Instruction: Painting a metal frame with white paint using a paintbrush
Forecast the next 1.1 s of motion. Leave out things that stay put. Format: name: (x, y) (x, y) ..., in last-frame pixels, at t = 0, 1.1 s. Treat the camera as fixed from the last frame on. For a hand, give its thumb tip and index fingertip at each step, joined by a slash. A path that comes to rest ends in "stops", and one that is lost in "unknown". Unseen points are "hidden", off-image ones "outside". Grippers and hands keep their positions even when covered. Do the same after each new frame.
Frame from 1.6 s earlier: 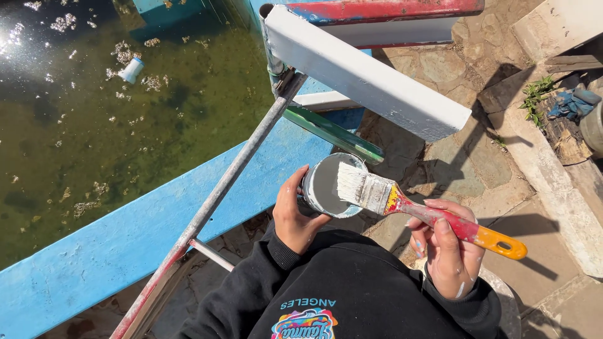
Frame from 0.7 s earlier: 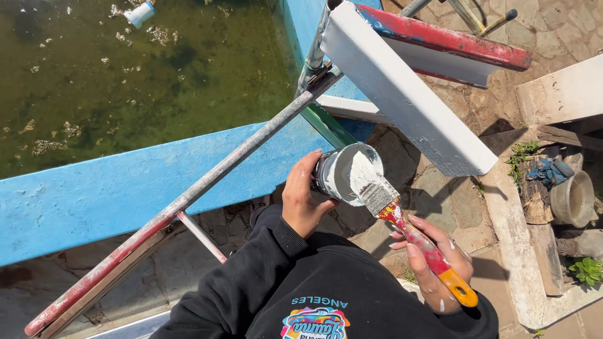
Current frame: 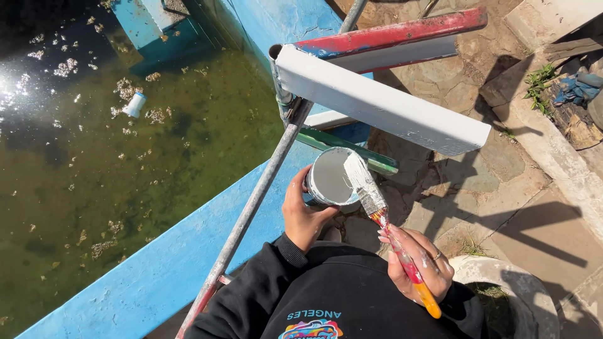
black plastic paint cup: (334, 179) (267, 158)
paintbrush with red and orange handle: (388, 232) (331, 145)
left hand: (334, 204)/(310, 168) (271, 169)/(247, 143)
right hand: (391, 250)/(392, 230) (328, 152)/(329, 151)

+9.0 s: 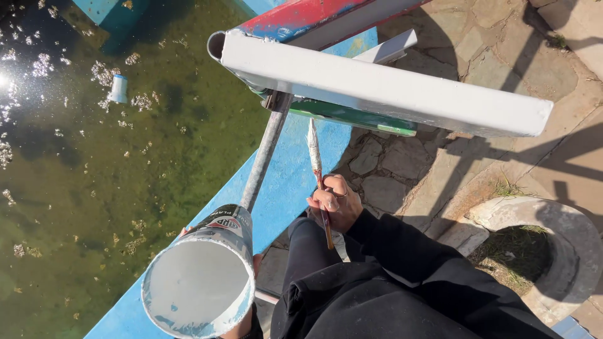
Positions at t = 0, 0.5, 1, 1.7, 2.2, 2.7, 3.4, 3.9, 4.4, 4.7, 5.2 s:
black plastic paint cup: hidden hidden (230, 303) outside outside outside (219, 272) (244, 217) (270, 181) (270, 167) (247, 158)
paintbrush with red and orange handle: (319, 181) (403, 161) (501, 216) outside outside outside outside (275, 292) (291, 252) (301, 235) (278, 225)
right hand: (313, 200)/(318, 196) (396, 178)/(403, 174) (486, 221)/(489, 227) outside outside outside outside (274, 325)/(286, 300) (287, 279)/(298, 254) (292, 256)/(302, 249) (277, 244)/(284, 233)

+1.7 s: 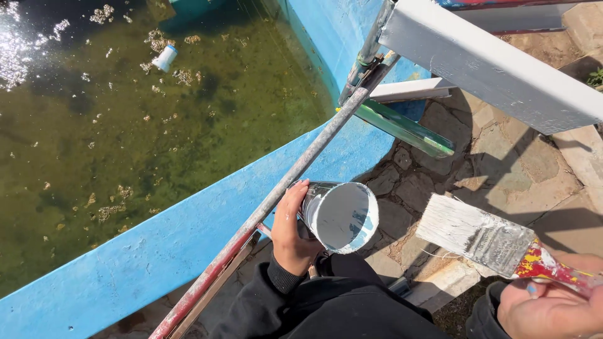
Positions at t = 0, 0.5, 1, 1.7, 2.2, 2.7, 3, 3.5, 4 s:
black plastic paint cup: (337, 216) (364, 240) (363, 229) (343, 148) (357, 126) (368, 118) (372, 106) (352, 96) (359, 92)
paintbrush with red and orange handle: (537, 262) (414, 263) (408, 253) (388, 214) (386, 179) (386, 168) (395, 158) (379, 144) (382, 139)
left hand: (335, 221)/(304, 190) (349, 244)/(332, 219) (346, 230)/(331, 206) (340, 164)/(321, 123) (350, 141)/(338, 105) (359, 132)/(351, 98) (364, 121)/(356, 85) (352, 114)/(336, 81) (352, 112)/(340, 76)
right hand: outside/(558, 292) (399, 251)/(418, 245) (394, 245)/(409, 238) (387, 226)/(390, 214) (388, 199)/(395, 188) (382, 185)/(392, 170) (385, 172)/(398, 166) (375, 159)/(388, 146) (376, 154)/(388, 144)

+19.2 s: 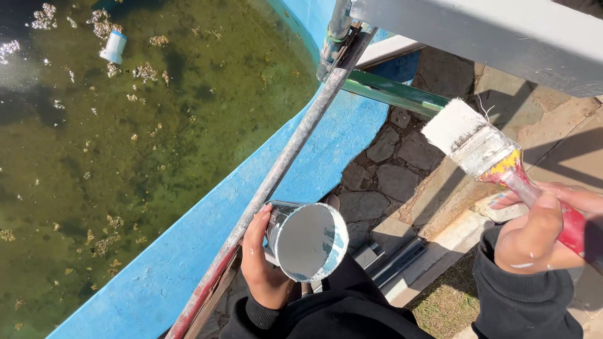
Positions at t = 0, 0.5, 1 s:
black plastic paint cup: (304, 239) (289, 203) (293, 179)
paintbrush with red and orange handle: (518, 181) (371, 247) (404, 231)
left hand: (305, 236)/(267, 210) (279, 220)/(262, 189) (292, 188)/(265, 161)
right hand: (553, 197)/(553, 189) (362, 232)/(364, 231) (401, 216)/(396, 218)

